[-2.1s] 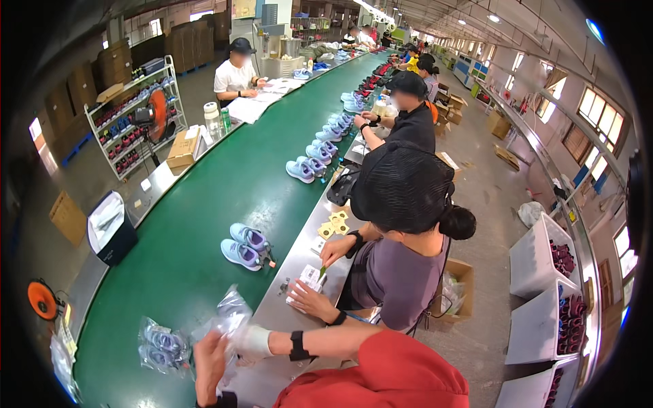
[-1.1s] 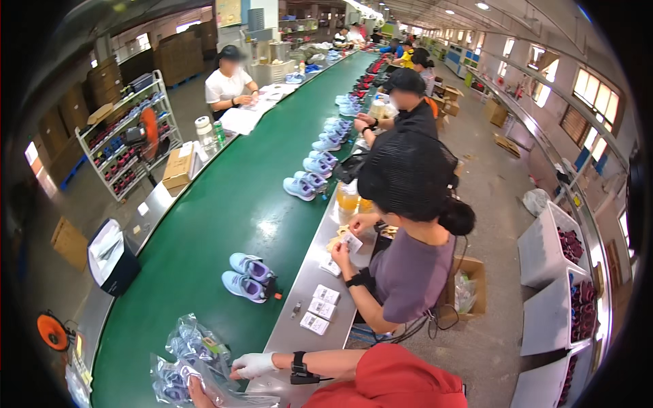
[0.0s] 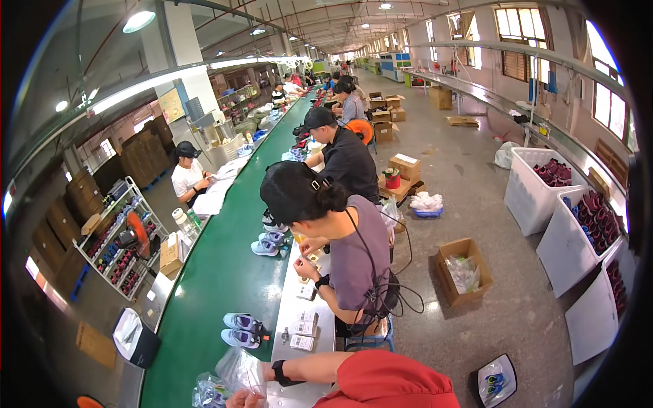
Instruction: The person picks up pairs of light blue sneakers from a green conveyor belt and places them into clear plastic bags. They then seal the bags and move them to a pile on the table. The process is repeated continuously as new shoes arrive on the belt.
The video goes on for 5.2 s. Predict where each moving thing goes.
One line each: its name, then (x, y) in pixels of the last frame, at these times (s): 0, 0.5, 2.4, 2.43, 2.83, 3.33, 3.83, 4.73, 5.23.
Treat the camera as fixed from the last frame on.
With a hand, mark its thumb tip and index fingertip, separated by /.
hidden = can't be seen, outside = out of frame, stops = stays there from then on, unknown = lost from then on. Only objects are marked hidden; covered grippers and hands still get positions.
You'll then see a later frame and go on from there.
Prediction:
bunch of clear plastic bags: (243, 372) (228, 398) (209, 370) (210, 370) (233, 386) (228, 384) (225, 400) (248, 386) (250, 397)
pair of light blue sneakers: (242, 330) (242, 330) (243, 386) (244, 389) (239, 379) (224, 383) (203, 377) stops
left hand: (265, 400)/(258, 394) (200, 397)/(201, 394) (204, 363)/(211, 368) (201, 361)/(207, 366) (252, 395)/(252, 394) (249, 387)/(249, 389) (216, 398)/(218, 399) (246, 382)/(250, 384) (231, 389)/(232, 390)
right hand: (251, 387)/(247, 387) outside outside/(269, 402) outside/(271, 405) (260, 404)/(261, 403) (237, 401)/(232, 394) outside (258, 396)/(254, 392) (258, 398)/(256, 396)

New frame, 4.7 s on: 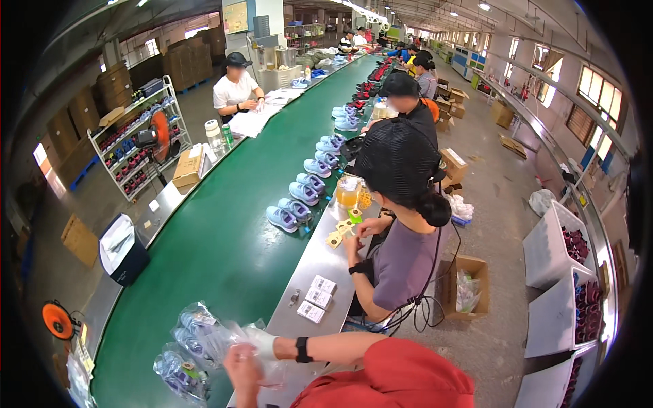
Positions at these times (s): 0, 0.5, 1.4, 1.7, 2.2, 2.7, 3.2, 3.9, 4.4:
bunch of clear plastic bags: (245, 349) (240, 357) (253, 332) (252, 335) (255, 349) (243, 344) (236, 334) (227, 331) (230, 336)
pair of light blue sneakers: (288, 215) (288, 215) (279, 220) (277, 223) (275, 226) (273, 229) (252, 239) (252, 345) (220, 331)
left hand: (248, 348)/(252, 351) (225, 349)/(225, 350) (229, 326)/(230, 330) (228, 332)/(229, 334) (236, 349)/(238, 352) (219, 343)/(221, 345) (209, 332)/(212, 334) (225, 318)/(227, 319) (266, 354)/(265, 354)
right hand: (249, 359)/(245, 352) (245, 358)/(242, 355) (287, 243)/(291, 234) (284, 245)/(288, 236) (263, 314)/(262, 302) (280, 253)/(285, 239) (266, 239)/(269, 248) (281, 378)/(277, 368) (252, 360)/(246, 355)

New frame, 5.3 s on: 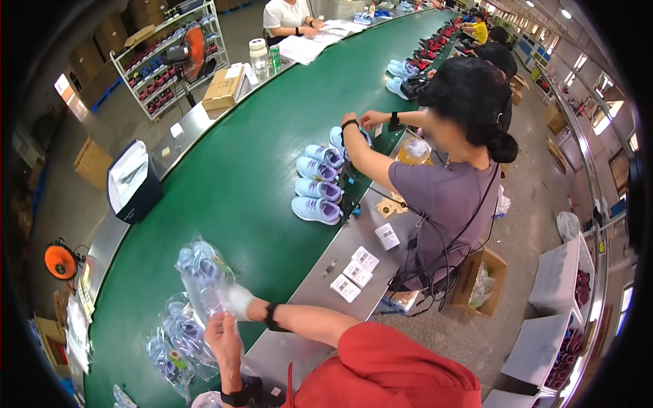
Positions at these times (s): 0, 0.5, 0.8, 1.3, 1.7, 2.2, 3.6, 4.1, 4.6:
bunch of clear plastic bags: (212, 298) (260, 336) (253, 331) (265, 313) (241, 315) (257, 309) (258, 311) (228, 297) (226, 303)
pair of light blue sneakers: (317, 201) (317, 201) (317, 201) (317, 201) (317, 201) (301, 216) (265, 337) (217, 285) (213, 284)
left hand: (228, 316)/(230, 317) (219, 322)/(223, 323) (217, 328)/(223, 331) (308, 367)/(309, 367) (212, 317)/(217, 319) (231, 308)/(233, 309) (272, 341)/(270, 338) (268, 324)/(263, 320) (235, 310)/(241, 310)
right hand: (224, 310)/(225, 305) (264, 316)/(274, 317) (261, 325)/(264, 315) (263, 312)/(261, 305) (256, 340)/(252, 339) (322, 241)/(320, 226) (277, 358)/(268, 347) (243, 321)/(233, 310) (255, 335)/(260, 336)

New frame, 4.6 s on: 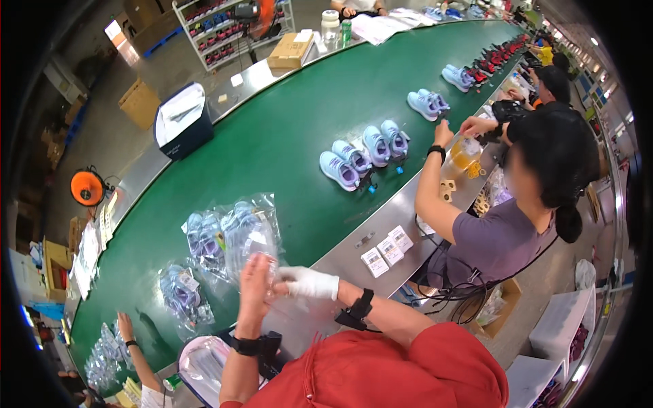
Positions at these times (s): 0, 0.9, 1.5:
bunch of clear plastic bags: (255, 250) (305, 258) (283, 275)
left hand: (262, 259)/(268, 260) (309, 316)/(311, 319) (255, 261)/(255, 263)
right hand: (275, 288)/(278, 291) (303, 275)/(302, 271) (333, 206)/(338, 194)

